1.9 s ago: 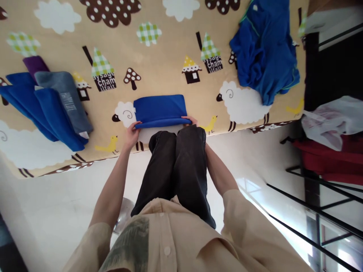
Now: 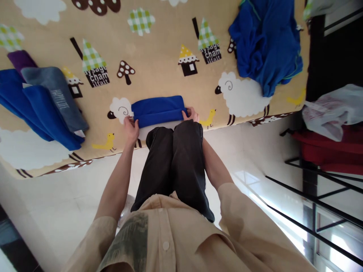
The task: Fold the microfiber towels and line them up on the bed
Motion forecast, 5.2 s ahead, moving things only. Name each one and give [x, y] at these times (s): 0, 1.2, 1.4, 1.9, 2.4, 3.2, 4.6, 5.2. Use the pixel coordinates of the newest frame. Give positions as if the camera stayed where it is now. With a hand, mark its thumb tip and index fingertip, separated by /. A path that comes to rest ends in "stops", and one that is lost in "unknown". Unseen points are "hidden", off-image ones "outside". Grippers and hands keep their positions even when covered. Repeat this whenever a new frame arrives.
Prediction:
small folded royal blue towel: [159, 111] [158, 110] [158, 109] [158, 112] [159, 113] [155, 113] [153, 112] [130, 112]
left hand: [137, 119]/[133, 117] [138, 126]/[140, 116] [135, 124]/[137, 115] [132, 115]/[131, 114] [133, 112]/[132, 115] [128, 137]/[126, 139] [130, 110]/[129, 110] [98, 110]/[101, 108]
right hand: [183, 110]/[185, 109] [181, 118]/[180, 110] [182, 113]/[181, 107] [182, 106]/[183, 107] [181, 107]/[184, 110] [190, 121]/[190, 121] [173, 115]/[167, 108] [158, 123]/[156, 118]

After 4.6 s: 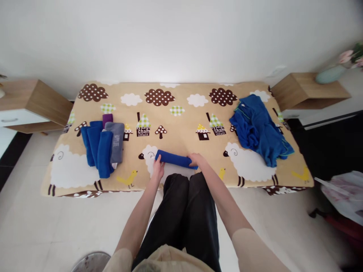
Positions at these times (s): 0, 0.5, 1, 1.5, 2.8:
small folded royal blue towel: [176, 159] [162, 157] [119, 171] [112, 169] [113, 165]
left hand: [161, 155]/[160, 154] [149, 152]/[148, 150] [115, 170]/[112, 162] [107, 171]/[105, 166] [118, 168]/[112, 164]
right hand: [191, 165]/[187, 159] [179, 169]/[178, 164] [132, 178]/[132, 174] [131, 175]/[129, 170] [130, 174]/[128, 168]

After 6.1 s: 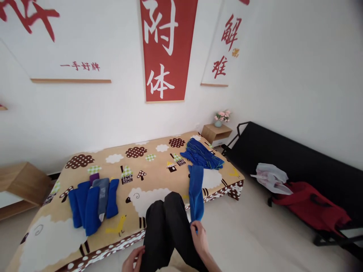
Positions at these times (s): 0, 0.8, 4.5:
long blue towel with pink mark: [196, 193] [188, 205] [139, 228]
right hand: [193, 226]/[190, 230] [175, 238]/[171, 236] [205, 180]/[205, 178]

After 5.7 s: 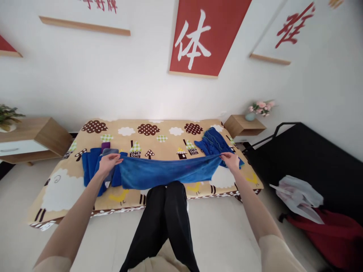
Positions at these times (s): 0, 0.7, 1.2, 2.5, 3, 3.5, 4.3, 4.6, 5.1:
long blue towel with pink mark: [169, 171] [169, 160] [171, 165] [170, 167] [166, 166] stops
left hand: [122, 156]/[120, 156] [129, 170]/[129, 170] [130, 183]/[131, 184] [137, 189]/[137, 190] [140, 187]/[140, 190] [139, 188]/[139, 188] [140, 190]/[139, 188] stops
right hand: [221, 155]/[221, 155] [209, 169]/[208, 169] [209, 183]/[208, 182] [188, 184]/[185, 184] [187, 189]/[184, 185] [187, 191]/[184, 187] [199, 156]/[201, 155] [198, 157]/[200, 156] [196, 153]/[199, 152]

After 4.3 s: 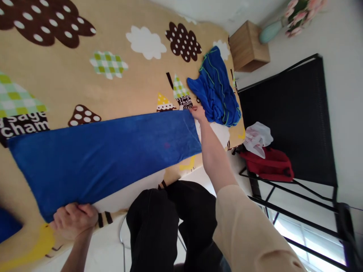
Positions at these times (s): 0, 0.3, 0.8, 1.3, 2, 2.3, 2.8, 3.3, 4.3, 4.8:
long blue towel with pink mark: [128, 151] [128, 151] [130, 149] [140, 144] stops
left hand: [86, 207]/[82, 203] [87, 209]/[80, 202] [88, 209]/[80, 199] [88, 206]/[82, 204] [87, 205]/[86, 205] [84, 207]/[85, 207] [77, 211]/[80, 212] [132, 178]/[135, 164] [62, 195]/[41, 183] [65, 204]/[46, 191]
right hand: [189, 110]/[191, 108] [187, 113]/[190, 111] [188, 108]/[191, 104] [189, 127]/[190, 119] [149, 175]/[149, 160] stops

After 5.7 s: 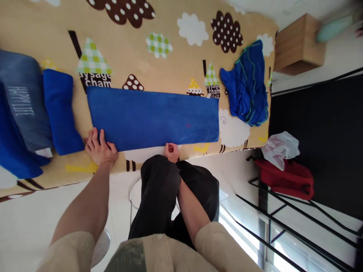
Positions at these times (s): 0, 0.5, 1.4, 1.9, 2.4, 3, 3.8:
left hand: [113, 144]/[104, 130] [113, 144]/[105, 129] [167, 96]/[168, 92] [171, 94]/[169, 89] [174, 88]/[171, 85] [206, 25]/[199, 19] unknown
right hand: [168, 143]/[167, 144] [169, 141]/[166, 143] [168, 141]/[163, 145] [169, 141]/[163, 143] [168, 141]/[162, 144] [207, 160]/[197, 164] unknown

